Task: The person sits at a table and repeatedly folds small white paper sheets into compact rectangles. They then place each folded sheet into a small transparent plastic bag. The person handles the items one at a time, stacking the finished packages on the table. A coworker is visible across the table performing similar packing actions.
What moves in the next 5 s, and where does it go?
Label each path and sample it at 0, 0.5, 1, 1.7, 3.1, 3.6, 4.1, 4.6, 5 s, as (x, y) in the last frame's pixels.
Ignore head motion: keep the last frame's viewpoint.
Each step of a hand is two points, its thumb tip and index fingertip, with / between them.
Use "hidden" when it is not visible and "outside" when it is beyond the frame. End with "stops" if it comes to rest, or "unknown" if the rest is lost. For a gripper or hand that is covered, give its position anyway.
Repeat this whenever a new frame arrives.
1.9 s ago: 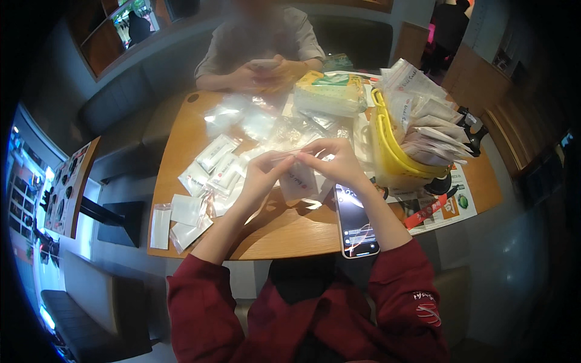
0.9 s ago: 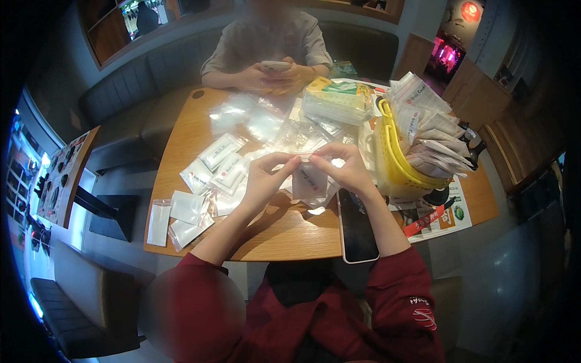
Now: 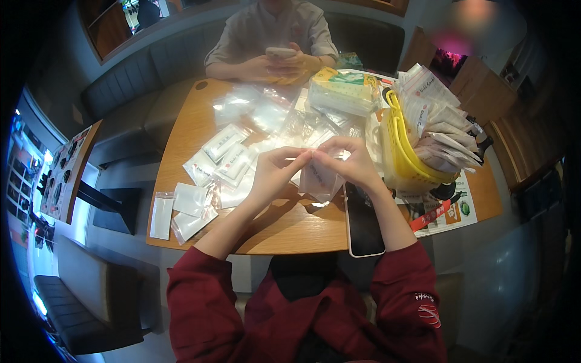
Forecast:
clear zip bag with printed white packet: (318, 176) (312, 171) (321, 157) (233, 149) hidden (237, 152) stops
white embossed paper napkin: hidden hidden hidden hidden hidden hidden (357, 95) (342, 103) (317, 151)
small clear zip bag: hidden hidden hidden (250, 185) (262, 170) (297, 181) (293, 186) (285, 187) (279, 188)
left hand: (307, 157)/(311, 152) (299, 149)/(301, 146) (290, 139)/(297, 138) (250, 150)/(239, 146) (267, 164)/(261, 140) (304, 173)/(303, 164) (304, 174)/(302, 166) (295, 176)/(292, 154) (288, 138)/(290, 118)
right hand: (318, 156)/(315, 153) (321, 151)/(318, 149) (341, 127)/(335, 129) (321, 179)/(316, 158) (327, 150)/(324, 146) (364, 103)/(364, 101) (362, 103)/(362, 103) (361, 103)/(362, 103) (348, 114)/(340, 119)

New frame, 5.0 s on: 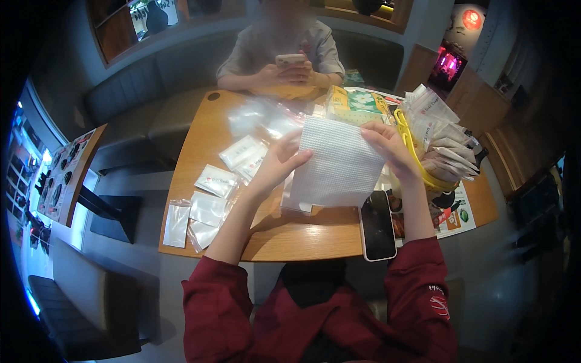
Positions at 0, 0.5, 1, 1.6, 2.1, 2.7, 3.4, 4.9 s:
white embossed paper napkin: (336, 163) (323, 157) (325, 161) (326, 167) (328, 164) (333, 179) (331, 193) (322, 146)
left hand: (312, 150)/(310, 132) (302, 154)/(302, 142) (288, 140)/(301, 146) (304, 154)/(308, 159) (304, 159)/(305, 159) (319, 162)/(320, 162) (316, 160)/(322, 172) (318, 161)/(317, 159)
right hand: (364, 131)/(356, 135) (347, 159)/(341, 144) (360, 165)/(352, 166) (359, 170)/(360, 173) (356, 144)/(351, 136) (342, 154)/(342, 132) (341, 156)/(335, 159) (332, 167)/(327, 163)

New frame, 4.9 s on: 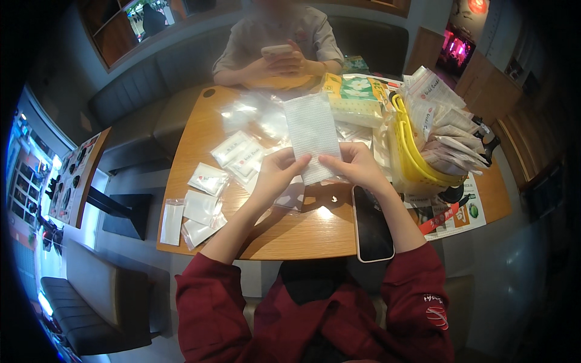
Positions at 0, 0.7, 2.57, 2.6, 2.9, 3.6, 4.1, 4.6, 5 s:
white embossed paper napkin: (312, 138) (309, 150) (325, 178) (325, 178) (320, 177) (319, 177) (314, 169) (319, 160) (321, 170)
left hand: (307, 155)/(309, 152) (280, 136)/(288, 136) (307, 160)/(316, 163) (306, 159)/(316, 163) (303, 155)/(315, 162) (306, 156)/(313, 160) (301, 152)/(307, 153) (307, 158)/(312, 152) (303, 163)/(311, 164)
right hand: (323, 160)/(319, 156) (321, 171)/(317, 168) (327, 165)/(321, 152) (327, 164)/(321, 152) (330, 171)/(319, 167) (338, 169)/(326, 172) (320, 164)/(312, 155) (327, 158)/(322, 150) (337, 167)/(325, 162)

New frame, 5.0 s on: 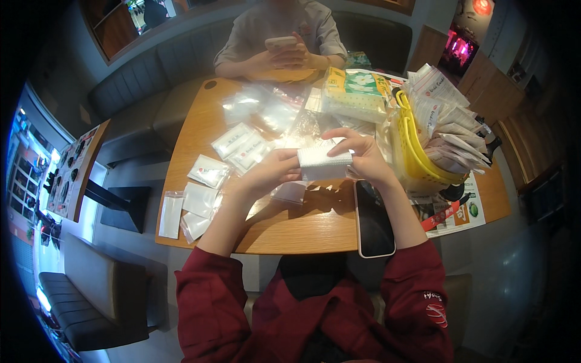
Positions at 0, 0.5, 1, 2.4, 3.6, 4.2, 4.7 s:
left hand: (306, 157)/(313, 157) (304, 164)/(311, 164) (305, 158)/(314, 161) (311, 155)/(317, 158) (325, 181)/(325, 171) (322, 170)/(319, 174) (320, 161)/(321, 174)
right hand: (340, 161)/(328, 156) (347, 170)/(330, 176) (341, 169)/(328, 171) (331, 145)/(328, 152) (336, 140)/(332, 147) (322, 155)/(321, 155) (325, 153)/(321, 154)

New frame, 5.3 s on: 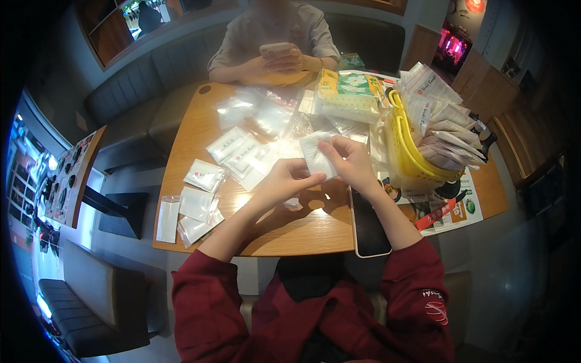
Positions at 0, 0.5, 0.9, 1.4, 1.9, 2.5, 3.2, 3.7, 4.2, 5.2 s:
white embossed paper napkin: (319, 154) (317, 157) (314, 155) (312, 158) (310, 157) (314, 152) (325, 199) (324, 212) stops
small clear zip bag: (286, 192) (286, 192) (286, 192) (286, 192) (286, 192) (286, 192) (283, 182) (287, 155) (297, 141) (307, 167)
left hand: (321, 178)/(320, 174) (322, 182)/(320, 173) (321, 178)/(318, 170) (311, 155)/(318, 172) (321, 181)/(322, 170) (295, 157)/(294, 160) (288, 177)/(287, 155) (282, 145)/(275, 139) (305, 156)/(298, 130) (311, 166)/(311, 151)
right hand: (321, 146)/(321, 151) (322, 150)/(324, 147) (323, 145)/(322, 151) (316, 156)/(322, 160) (315, 166)/(316, 165) (336, 148)/(331, 144) (327, 187)/(322, 184) (317, 162)/(319, 159) (322, 152)/(320, 149) (321, 161)/(326, 160)

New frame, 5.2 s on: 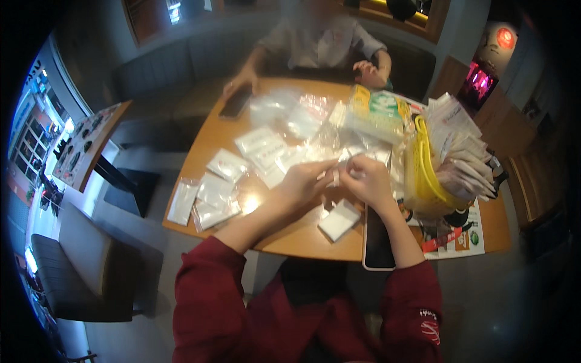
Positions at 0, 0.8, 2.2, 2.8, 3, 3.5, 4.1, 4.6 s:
white embossed paper napkin: (340, 220) (340, 220) (340, 220) (340, 220) (338, 221) (352, 168) (346, 171) (343, 174)
small clear zip bag: (333, 174) (335, 172) (334, 175) (299, 156) (295, 152) (319, 184) (306, 175) (312, 180)
left hand: (334, 175)/(335, 160) (332, 171)/(332, 168) (335, 192)/(340, 160) (315, 143)/(309, 130) (286, 119)/(306, 125) (326, 179)/(337, 167) (314, 140)/(326, 158) (317, 151)/(332, 162)
right hand: (343, 172)/(349, 171) (339, 168)/(339, 155) (337, 185)/(337, 168) (347, 178)/(346, 172) (339, 221)/(336, 204) (348, 167)/(353, 158) (350, 181)/(340, 167) (349, 182)/(345, 171)

